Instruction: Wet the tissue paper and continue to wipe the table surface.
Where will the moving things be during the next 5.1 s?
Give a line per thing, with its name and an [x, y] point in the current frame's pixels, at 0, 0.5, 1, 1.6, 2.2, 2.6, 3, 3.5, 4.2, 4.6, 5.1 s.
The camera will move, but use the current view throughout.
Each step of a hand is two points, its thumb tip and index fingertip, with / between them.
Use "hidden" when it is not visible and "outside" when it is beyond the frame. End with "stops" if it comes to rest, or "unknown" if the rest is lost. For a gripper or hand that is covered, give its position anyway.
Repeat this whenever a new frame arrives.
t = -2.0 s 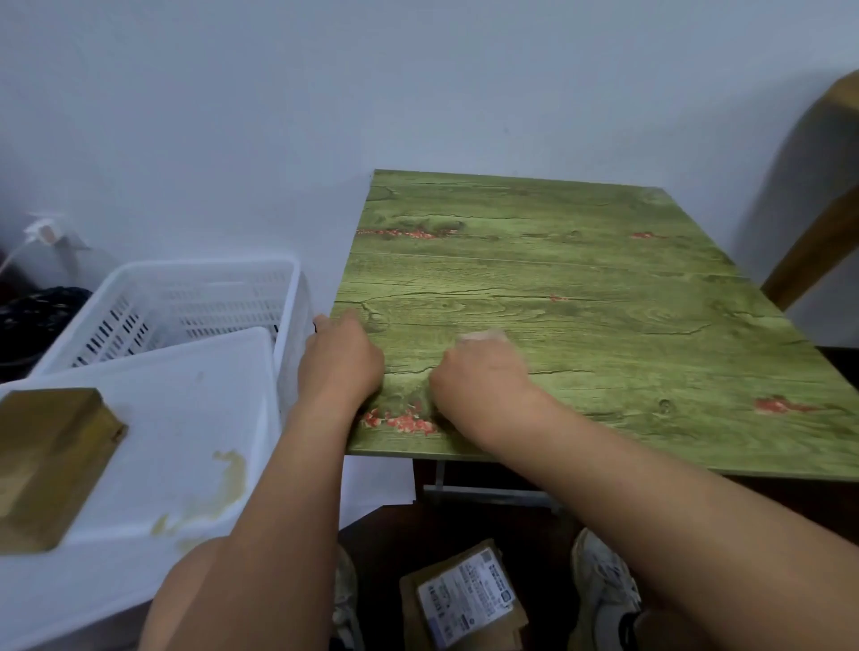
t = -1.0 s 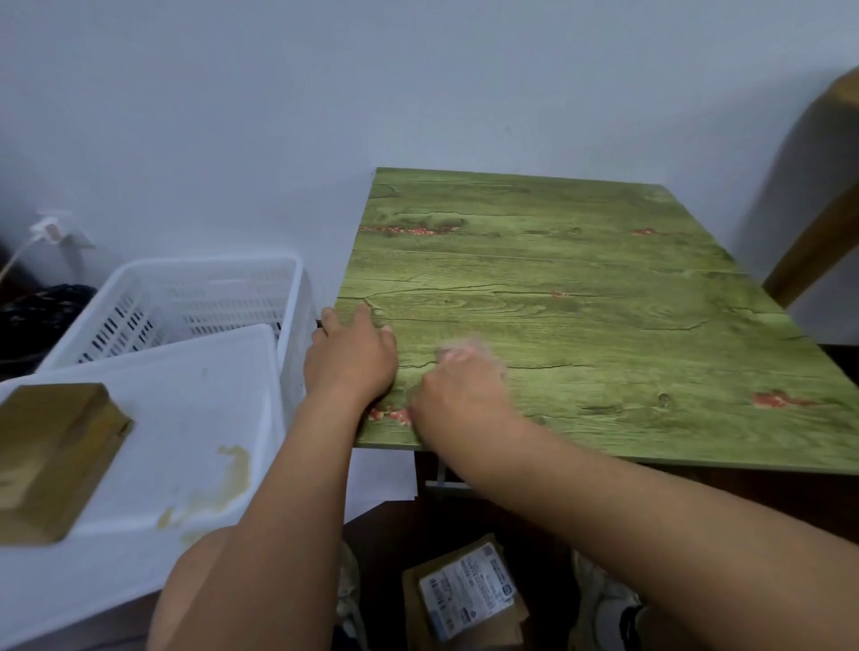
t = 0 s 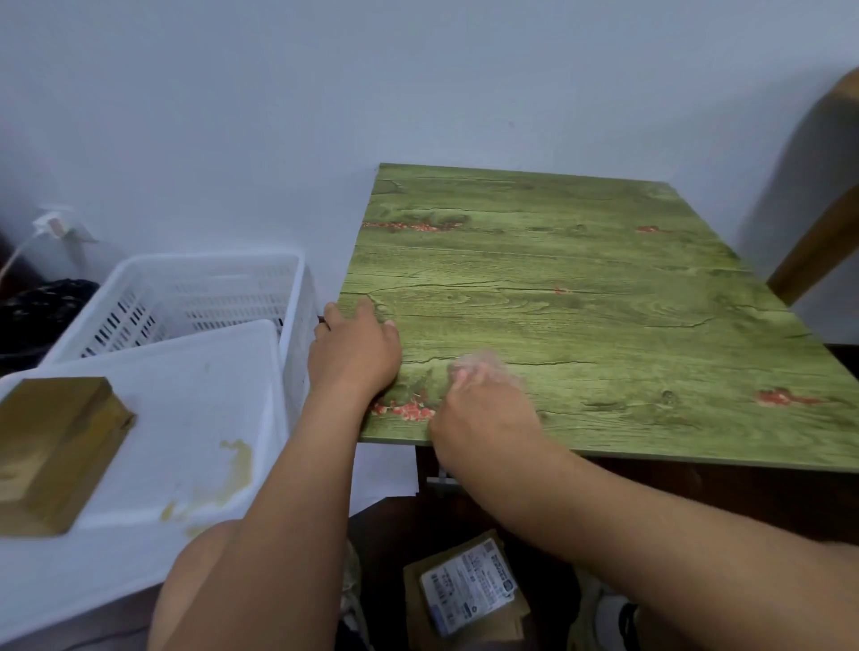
wet tissue paper: [478, 368] [453, 367] [439, 372] [530, 372] [470, 364] [515, 314] [523, 297] [531, 292] [555, 289] [529, 297] [552, 296]
left hand: [383, 317]/[363, 298] [385, 318]/[365, 299] [385, 317]/[364, 301] [386, 316]/[363, 294] [387, 320]/[372, 301] [413, 320]/[406, 298] [419, 321]/[410, 302] [424, 321]/[413, 299] [430, 324]/[416, 300] [430, 323]/[416, 299] [433, 324]/[422, 303]
right hand: [449, 404]/[455, 365] [449, 401]/[430, 352] [473, 410]/[429, 364] [524, 412]/[512, 357] [493, 400]/[461, 355] [526, 344]/[496, 321] [514, 327]/[503, 300] [485, 321]/[502, 283] [502, 315]/[523, 280] [485, 335]/[493, 294] [514, 315]/[515, 288]

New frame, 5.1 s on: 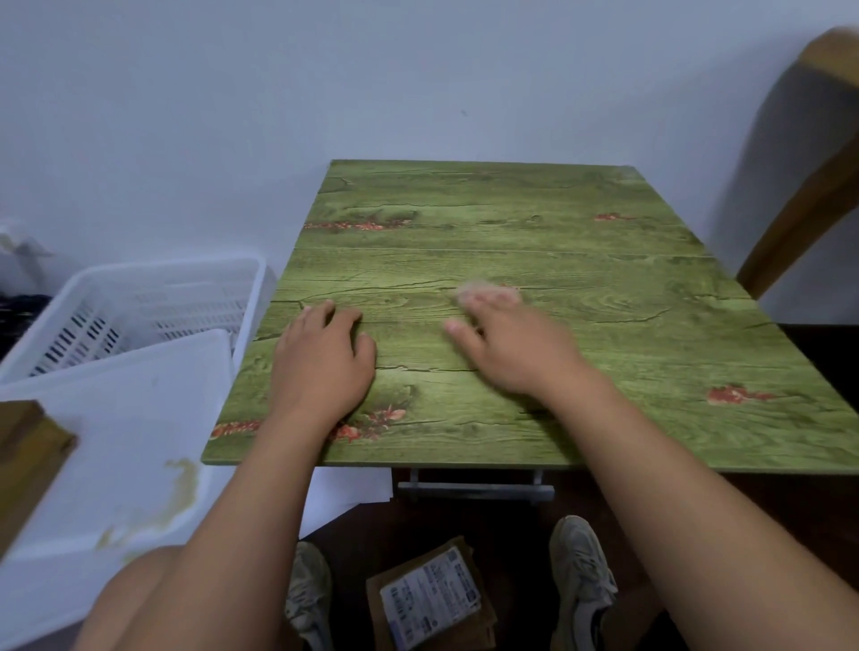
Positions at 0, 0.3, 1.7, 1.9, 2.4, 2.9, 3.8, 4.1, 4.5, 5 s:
wet tissue paper: [487, 295] [465, 302] [526, 289] [555, 288] [409, 353] [535, 293] [492, 323] [548, 297] [463, 380] [554, 310]
left hand: [362, 332]/[355, 308] [363, 333]/[369, 312] [361, 333]/[372, 315] [362, 334]/[372, 315] [353, 336]/[372, 316] [350, 335]/[369, 315] [354, 331]/[370, 315] [353, 331]/[369, 315] [367, 335]/[380, 320] [412, 341]/[420, 322]
right hand: [443, 319]/[452, 288] [435, 338]/[438, 297] [479, 310]/[500, 279] [496, 305]/[529, 278] [393, 410]/[385, 352] [509, 318]/[512, 288] [487, 357]/[473, 318] [534, 327]/[529, 294] [450, 446]/[436, 378] [546, 340]/[535, 306]

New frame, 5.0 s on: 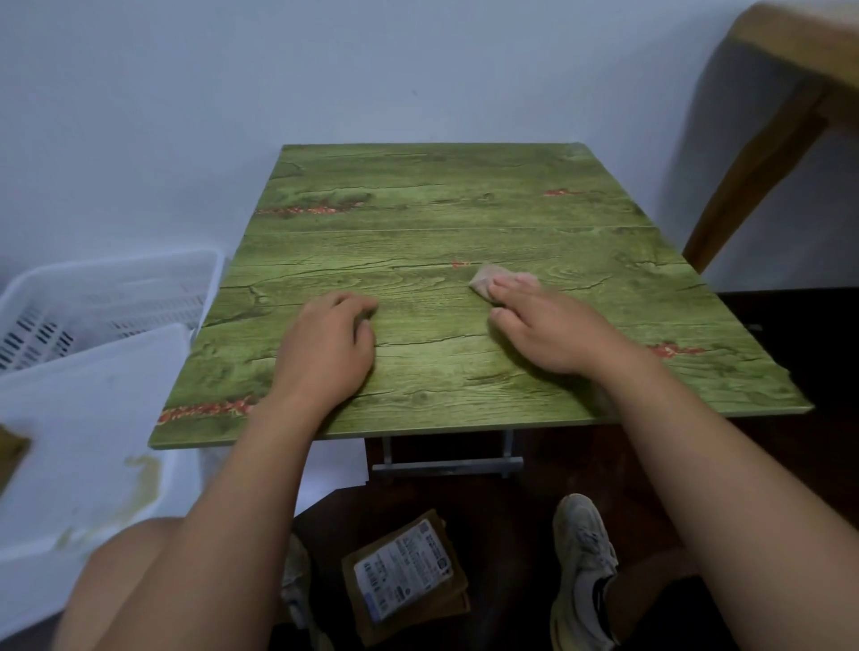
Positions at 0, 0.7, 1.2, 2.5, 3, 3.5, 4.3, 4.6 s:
wet tissue paper: [499, 281] [438, 357] [473, 348] [608, 361] [432, 377] [527, 326] [563, 262] [575, 278]
left hand: [362, 318]/[371, 300] [361, 317]/[369, 301] [382, 315]/[379, 295] [376, 316]/[377, 298] [372, 318]/[377, 299] stops
right hand: [492, 310]/[483, 278] [442, 406]/[420, 351] [434, 421]/[439, 340] [538, 387]/[575, 345] [382, 453]/[401, 373] [449, 347]/[501, 308] [518, 287]/[537, 251] [493, 273]/[555, 258]

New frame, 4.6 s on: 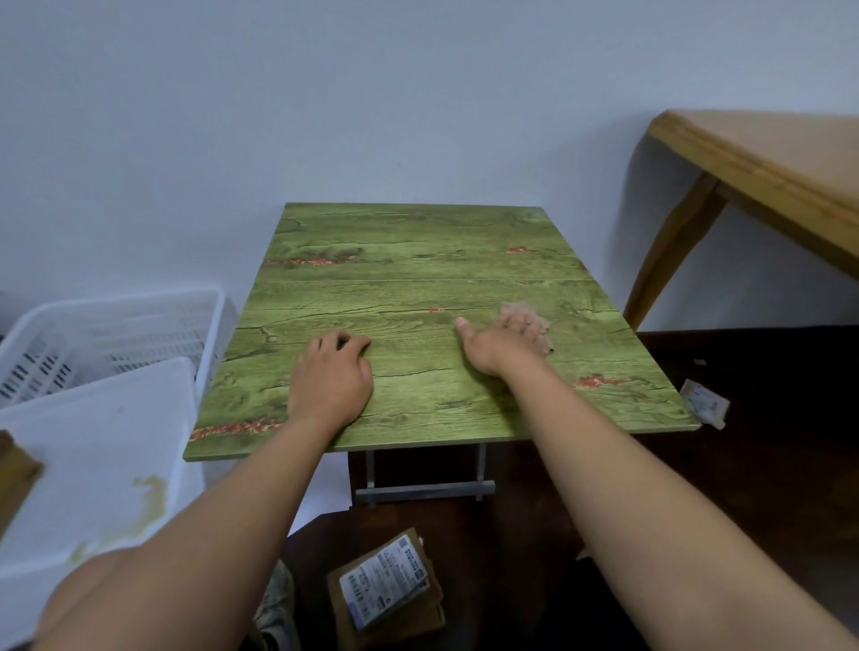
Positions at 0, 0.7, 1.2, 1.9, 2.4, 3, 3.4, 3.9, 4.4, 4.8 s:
wet tissue paper: [525, 323] [505, 314] [433, 326] [523, 325] [445, 335] [492, 337] [442, 356] [541, 334] [470, 375] [546, 345]
right hand: [461, 319]/[510, 307] [482, 342]/[487, 307] [398, 365]/[410, 324] [483, 353]/[499, 315] [422, 379]/[427, 330] [461, 375]/[465, 330] [423, 407]/[425, 350] [505, 365]/[515, 322] [461, 433]/[455, 371] [518, 383]/[522, 337]

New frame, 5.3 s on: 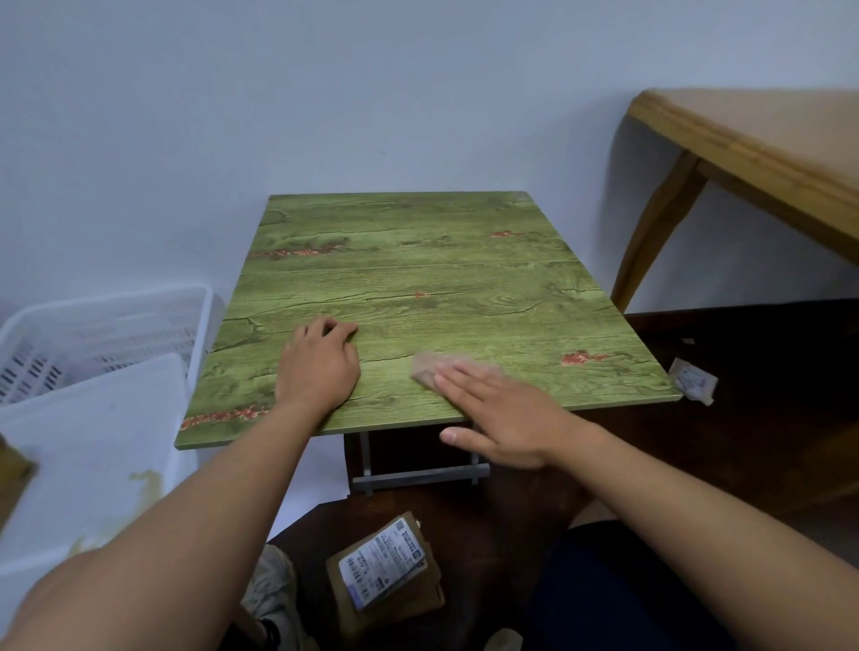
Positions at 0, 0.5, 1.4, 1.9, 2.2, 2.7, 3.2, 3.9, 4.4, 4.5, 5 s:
wet tissue paper: [450, 370] [502, 346] [525, 346] [537, 356] [577, 335] [463, 343] [500, 302] [536, 295] [443, 309] [481, 300] [480, 303]
left hand: [346, 341]/[352, 323] [346, 341]/[352, 322] [346, 341]/[351, 323] [345, 340]/[351, 324] [346, 341]/[351, 324] [346, 340]/[351, 323] [348, 342]/[352, 326] [349, 341]/[351, 327] [350, 342]/[351, 327] [349, 340]/[351, 326] [417, 322]/[404, 312]
right hand: [447, 429]/[435, 367] [474, 395]/[474, 337] [498, 390]/[500, 339] [535, 406]/[522, 353] [531, 356]/[553, 324] [457, 389]/[447, 340] [453, 333]/[473, 293] [485, 309]/[517, 285] [425, 346]/[424, 305] [455, 330]/[456, 293] [450, 334]/[453, 298]

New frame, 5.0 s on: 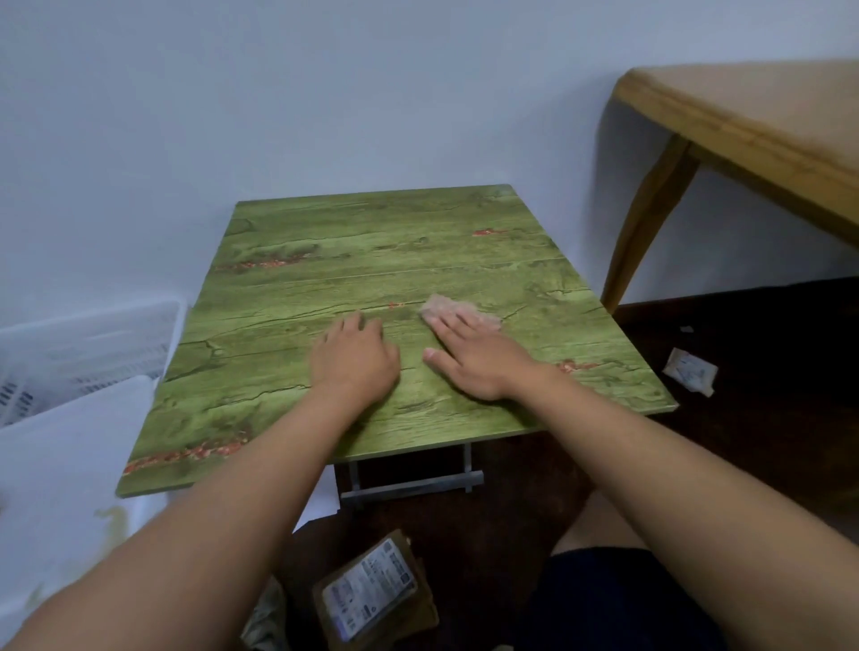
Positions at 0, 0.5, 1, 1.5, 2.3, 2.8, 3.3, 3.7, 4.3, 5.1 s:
wet tissue paper: [456, 314] [580, 299] [454, 311] [545, 293] [581, 295] [517, 303] [512, 310] [574, 302] [493, 327] [496, 352]
left hand: [388, 339]/[376, 326] [401, 341]/[388, 326] [402, 340]/[389, 327] [401, 341]/[389, 328] [402, 341]/[388, 329] [425, 339]/[391, 324] [432, 341]/[390, 323] [406, 336]/[390, 324] [417, 336]/[390, 324] [393, 338]/[389, 325]
right hand: [425, 350]/[428, 308] [538, 311]/[557, 286] [439, 347]/[436, 306] [501, 312]/[519, 280] [529, 307]/[554, 280] [493, 337]/[492, 295] [471, 345]/[484, 301] [535, 323]/[548, 288] [467, 376]/[470, 319] [473, 407]/[476, 346]

